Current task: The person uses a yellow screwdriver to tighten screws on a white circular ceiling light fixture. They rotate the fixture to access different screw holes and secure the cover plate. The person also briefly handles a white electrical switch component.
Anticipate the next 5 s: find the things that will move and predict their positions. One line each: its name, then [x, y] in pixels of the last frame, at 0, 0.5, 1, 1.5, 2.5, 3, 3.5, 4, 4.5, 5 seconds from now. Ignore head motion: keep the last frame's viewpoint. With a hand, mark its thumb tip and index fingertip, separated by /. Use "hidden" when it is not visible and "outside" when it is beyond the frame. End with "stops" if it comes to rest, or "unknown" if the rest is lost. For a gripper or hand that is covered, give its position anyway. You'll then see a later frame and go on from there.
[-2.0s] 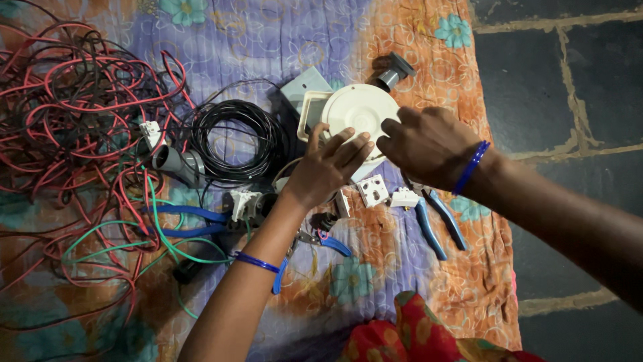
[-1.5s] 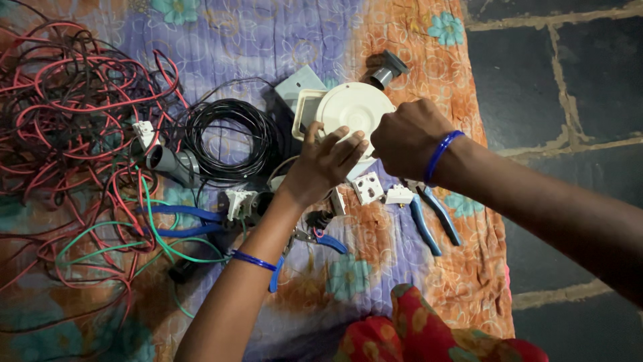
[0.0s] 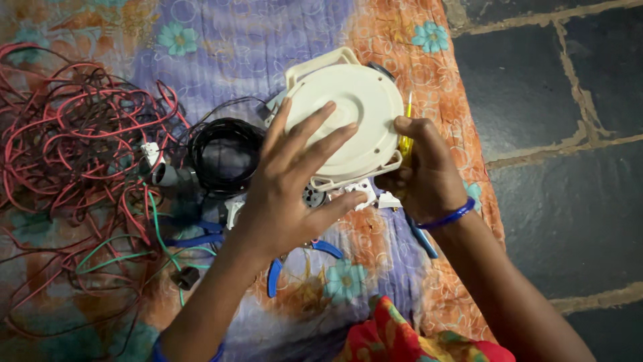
white round plastic fixture with handle: [341, 119] [351, 112] [358, 115] [367, 125] [370, 133] [373, 137] [381, 141] [373, 169] [369, 157] [341, 145]
yellow screwdriver: [406, 136] [430, 138] [446, 132] [462, 142] [470, 146] [467, 157] [479, 170] [476, 186] [460, 179] [386, 153]
left hand: [356, 194]/[351, 130] [375, 194]/[367, 133] [385, 197]/[372, 132] [413, 203]/[396, 143] [413, 209]/[440, 178] [412, 209]/[438, 185] [394, 226]/[420, 174] [400, 255]/[420, 192] [392, 208]/[408, 178] [342, 170]/[361, 149]
right hand: [403, 120]/[392, 140] [423, 160]/[391, 109] [445, 164]/[403, 131] [472, 160]/[405, 130] [477, 174]/[419, 144] [470, 183]/[412, 154] [470, 206]/[427, 158] [472, 222]/[429, 177] [448, 212]/[410, 164] [378, 167]/[368, 155]

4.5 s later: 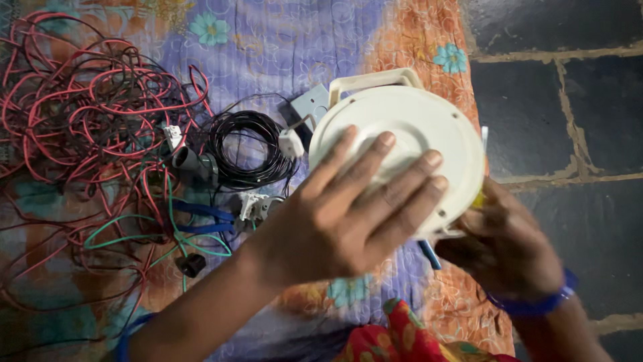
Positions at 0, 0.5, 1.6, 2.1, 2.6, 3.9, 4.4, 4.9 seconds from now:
white round plastic fixture with handle: [397, 159] [354, 148] [352, 140] stops
yellow screwdriver: [481, 188] [396, 161] [388, 165] [383, 163] hidden hidden hidden hidden
left hand: [417, 209]/[440, 180] [353, 173]/[374, 155] [352, 170]/[373, 150] [353, 169]/[374, 150] [356, 171]/[373, 150] [354, 169]/[372, 150] [357, 168]/[368, 156] [356, 167]/[371, 150]
right hand: [469, 218]/[431, 171] [388, 174]/[378, 161] [403, 167]/[392, 165] [396, 163]/[389, 160] [390, 163]/[396, 166] [385, 151]/[385, 145] [381, 156]/[376, 147] [384, 150]/[390, 148]

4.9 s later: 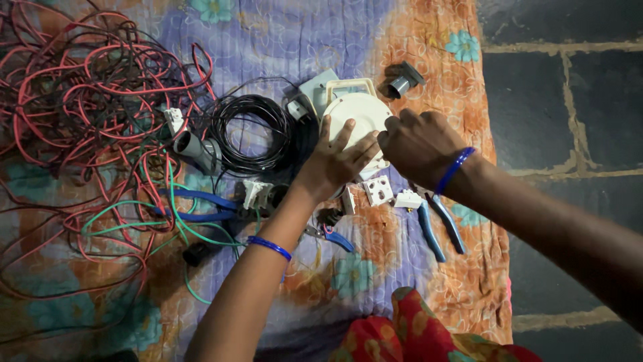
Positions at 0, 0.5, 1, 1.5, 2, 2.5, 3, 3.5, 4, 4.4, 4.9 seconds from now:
right hand: [394, 146]/[400, 143] [385, 162]/[383, 155] [405, 163]/[406, 159] [397, 160]/[398, 156] [401, 157]/[407, 144] [401, 162]/[397, 153] [399, 157]/[406, 155] [399, 157]/[402, 151] [397, 158]/[395, 142] [398, 163]/[401, 154] [435, 169]/[425, 158]

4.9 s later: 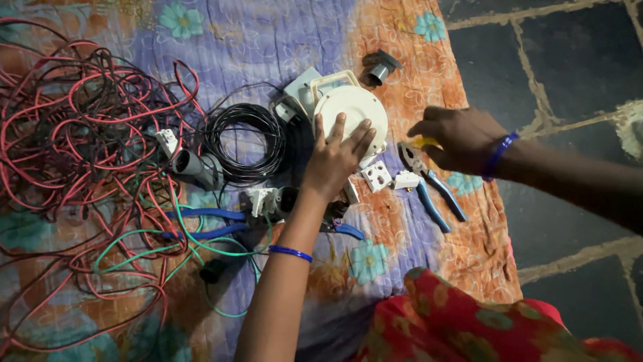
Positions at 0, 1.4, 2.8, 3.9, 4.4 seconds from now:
white round plastic fixture with handle: [351, 121] [348, 118] [341, 123] [394, 123] [433, 119]
yellow screwdriver: [420, 142] hidden [385, 102] [459, 130] [501, 132]
left hand: [351, 150]/[373, 129] [356, 150]/[369, 128] [320, 140]/[303, 136] [382, 110]/[340, 63] [415, 162]/[440, 96]
right hand: [424, 148]/[413, 139] [393, 143]/[395, 139] [378, 107]/[378, 118] [460, 113]/[443, 129] [514, 83]/[471, 110]

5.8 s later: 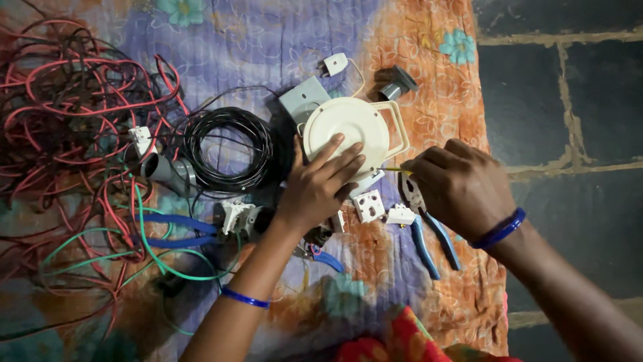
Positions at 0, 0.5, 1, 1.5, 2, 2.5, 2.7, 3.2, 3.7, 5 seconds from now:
white round plastic fixture with handle: [347, 137] [347, 139] [349, 139] [346, 140] [348, 137] [348, 140] [348, 141] [345, 137] [345, 136] [335, 148]
yellow screwdriver: [402, 170] [394, 169] [380, 173] hidden hidden hidden hidden hidden hidden [374, 164]
left hand: [355, 186]/[362, 162] [361, 183]/[364, 162] [363, 185]/[366, 162] [358, 185]/[364, 160] [360, 188]/[368, 160] [360, 189]/[367, 161] [359, 188]/[368, 162] [358, 188]/[364, 163] [358, 183]/[365, 158] [332, 160]/[317, 122]
right hand: [419, 171]/[414, 172] [412, 163]/[405, 166] [396, 177]/[394, 172] [399, 178]/[399, 171] [396, 174]/[402, 171] [396, 172]/[395, 164] [399, 180]/[390, 170] [387, 174]/[392, 167] [384, 151]/[395, 144] [393, 174]/[388, 165]

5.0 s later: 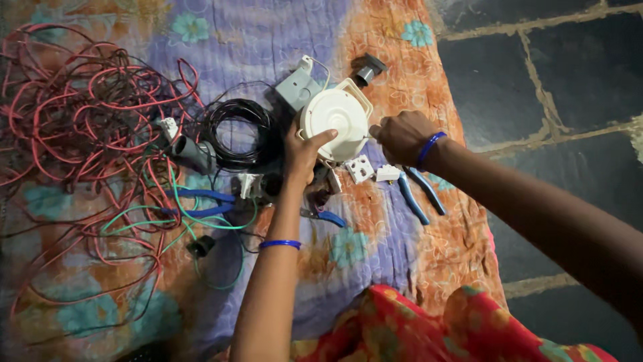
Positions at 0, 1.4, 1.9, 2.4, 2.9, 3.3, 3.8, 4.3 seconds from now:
yellow screwdriver: [370, 136] [354, 160] [354, 156] [352, 160] [343, 161] [347, 160] [358, 159] [357, 138]
right hand: [387, 141]/[382, 135] [369, 164]/[357, 157] [365, 162]/[346, 153] [363, 167]/[346, 160] [357, 173]/[349, 164] [356, 169]/[350, 159] [357, 166]/[356, 155] [364, 146]/[354, 134]

